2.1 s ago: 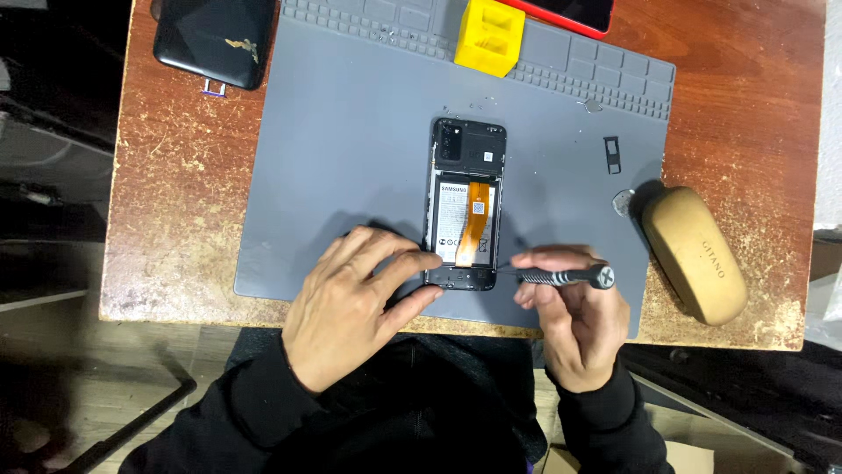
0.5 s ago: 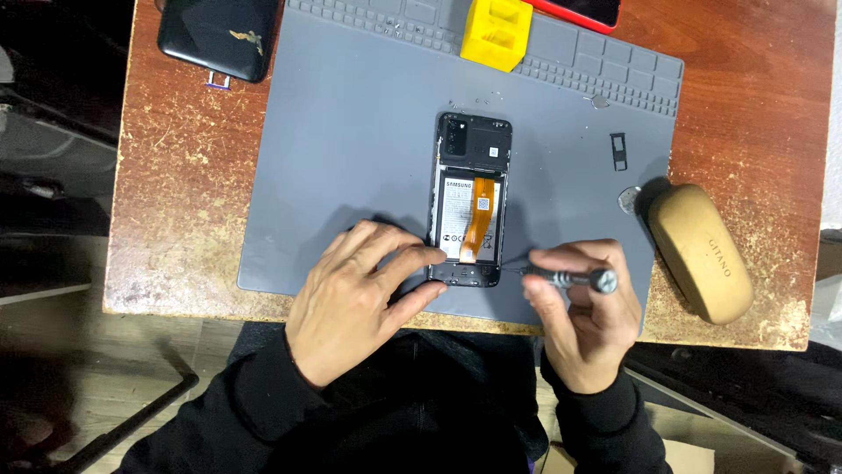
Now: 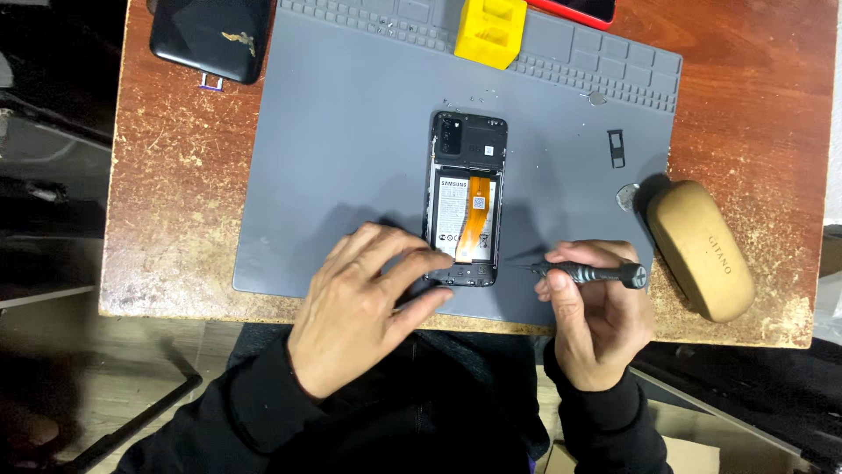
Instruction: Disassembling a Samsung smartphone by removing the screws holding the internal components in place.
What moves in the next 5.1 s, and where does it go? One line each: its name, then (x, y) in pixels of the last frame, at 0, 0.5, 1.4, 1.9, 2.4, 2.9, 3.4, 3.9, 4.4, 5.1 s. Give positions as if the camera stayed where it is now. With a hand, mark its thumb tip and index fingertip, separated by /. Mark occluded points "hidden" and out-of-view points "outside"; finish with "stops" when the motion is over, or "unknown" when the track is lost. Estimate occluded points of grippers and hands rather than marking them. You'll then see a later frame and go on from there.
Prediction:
black and silver precision screwdriver: (584, 273) (568, 291) (570, 296) (570, 296) (568, 296) (553, 309) (549, 310) (554, 292) (558, 300) (548, 304)
right hand: (560, 272)/(566, 253) (544, 289)/(550, 272) (545, 290)/(554, 281) (546, 291)/(554, 279) (541, 291)/(550, 284) (514, 312)/(527, 287) (501, 315)/(529, 288) (529, 293)/(547, 277) (531, 303)/(536, 284) (511, 301)/(533, 286)

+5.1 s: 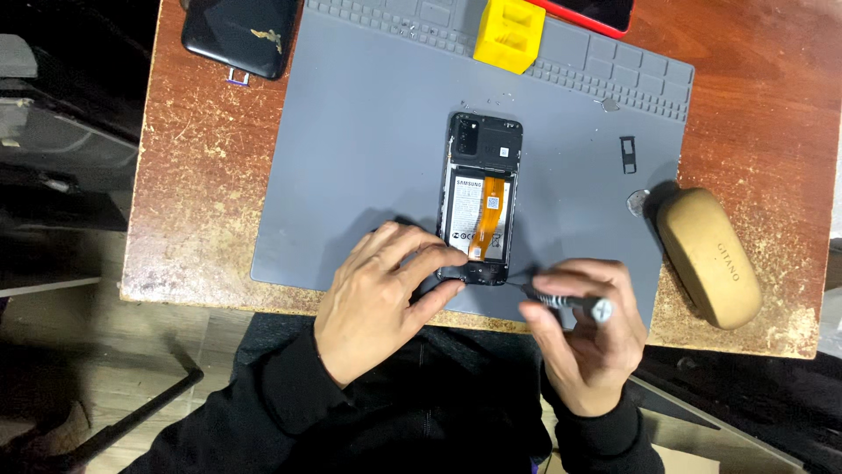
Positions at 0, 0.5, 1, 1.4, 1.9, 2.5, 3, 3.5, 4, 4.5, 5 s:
black and silver precision screwdriver: (560, 302) (580, 299) (551, 301) (543, 303) (544, 294) (541, 292) (545, 285) (545, 285) (545, 295) (557, 287) (556, 277)
right hand: (523, 298)/(546, 283) (562, 300)/(572, 282) (531, 301)/(537, 287) (501, 305)/(524, 282) (513, 289)/(542, 271) (497, 298)/(520, 272) (519, 288)/(534, 269) (528, 293)/(527, 269) (514, 295)/(512, 266) (534, 287)/(558, 260) (533, 278)/(557, 254)

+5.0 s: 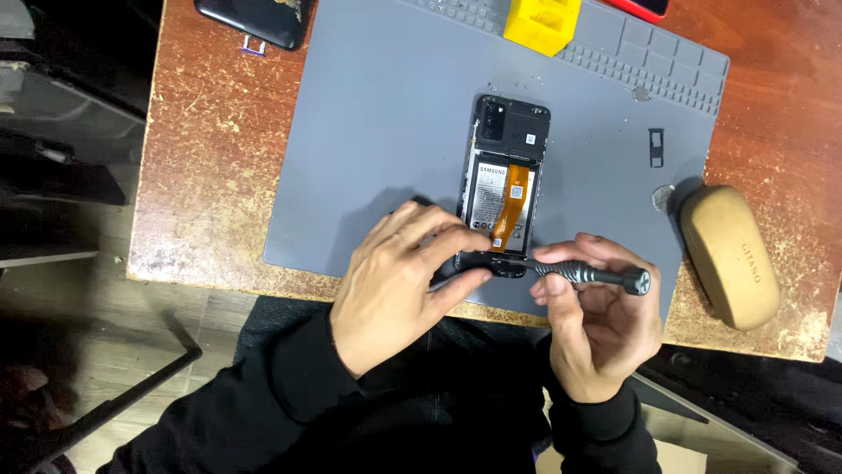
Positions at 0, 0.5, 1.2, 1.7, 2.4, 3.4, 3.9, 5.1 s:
black and silver precision screwdriver: (583, 273) (589, 257) (564, 270) (561, 270) (550, 268) (546, 272) (550, 259) (546, 255)
left hand: (490, 272)/(481, 246) (481, 238)/(469, 237) (451, 236)/(446, 235) (444, 234)/(444, 231) (443, 236)/(443, 233) (444, 240)/(442, 234) stops
right hand: (559, 272)/(584, 248) (561, 255)/(593, 234) (541, 271)/(564, 250) (538, 271)/(559, 252) (528, 268)/(543, 254) (506, 265)/(532, 261) (537, 265)/(540, 257) (521, 253)/(532, 249)

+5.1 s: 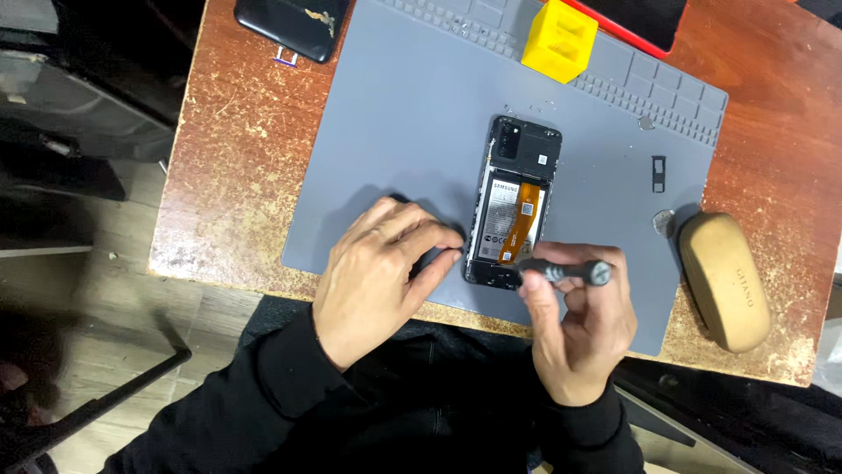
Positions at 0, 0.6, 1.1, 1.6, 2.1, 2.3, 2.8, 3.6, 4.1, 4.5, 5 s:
black and silver precision screwdriver: (558, 270) (553, 277) (542, 275) (535, 272) (538, 270) (537, 267) (535, 262) (533, 274) (538, 263) (539, 264) (556, 274)
left hand: (458, 251)/(453, 247) (458, 250)/(453, 246) (469, 275)/(456, 255) stops
right hand: (534, 267)/(545, 264) (528, 277)/(538, 265) (515, 272)/(529, 261) (519, 281)/(524, 260) (507, 275)/(518, 256) (510, 271)/(532, 250) (515, 271)/(527, 255) (490, 272)/(517, 253) (512, 267)/(534, 258) (526, 268)/(533, 251) (543, 279)/(545, 249)

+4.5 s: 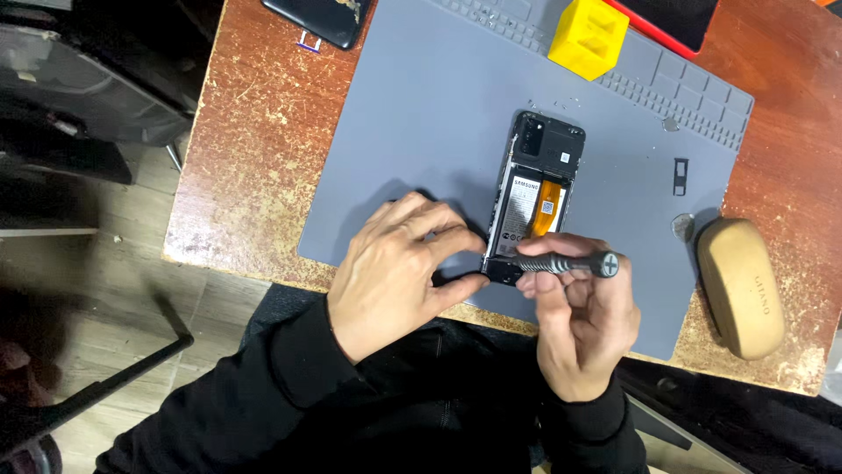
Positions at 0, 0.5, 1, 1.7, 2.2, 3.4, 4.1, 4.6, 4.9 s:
black and silver precision screwdriver: (562, 263) (578, 274) (564, 285) (546, 291) (546, 289) (545, 295) (545, 285) (598, 292) (571, 273)
left hand: (485, 276)/(476, 253) (486, 277)/(476, 253) (483, 278)/(476, 253) (484, 279)/(475, 253) (484, 278)/(475, 251) (485, 279)/(473, 252) (485, 280)/(476, 252) (489, 278)/(481, 254) (493, 260)/(488, 244)
right hand: (548, 267)/(555, 250) (565, 279)/(567, 248) (549, 290)/(546, 264) (517, 290)/(541, 276) (513, 298)/(523, 272) (503, 286)/(548, 270) (512, 283)/(533, 264) (578, 291)/(586, 271) (547, 274)/(563, 253)

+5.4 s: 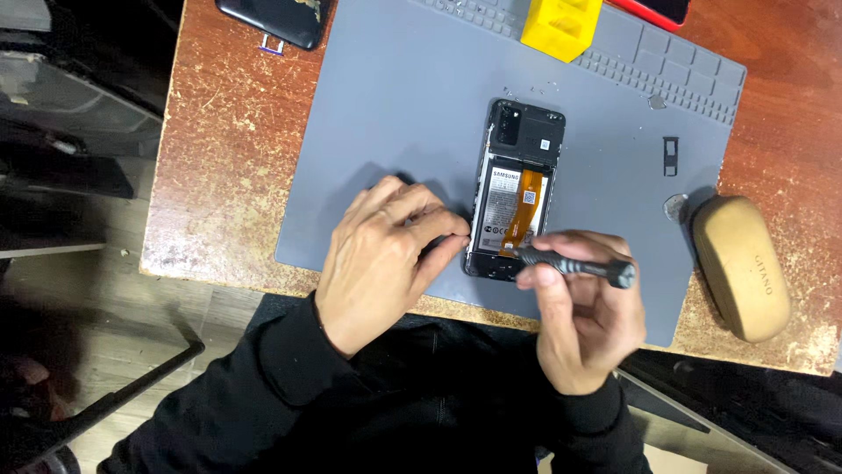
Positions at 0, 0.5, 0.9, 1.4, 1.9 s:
black and silver precision screwdriver: (570, 265) (570, 296) (570, 298) (561, 293) (556, 298)
left hand: (465, 234)/(457, 236) (473, 251)/(470, 243) (484, 279)/(473, 258) stops
right hand: (545, 266)/(560, 243) (551, 294)/(561, 279) (550, 292)/(560, 283) (545, 296)/(554, 279) (518, 299)/(537, 277)

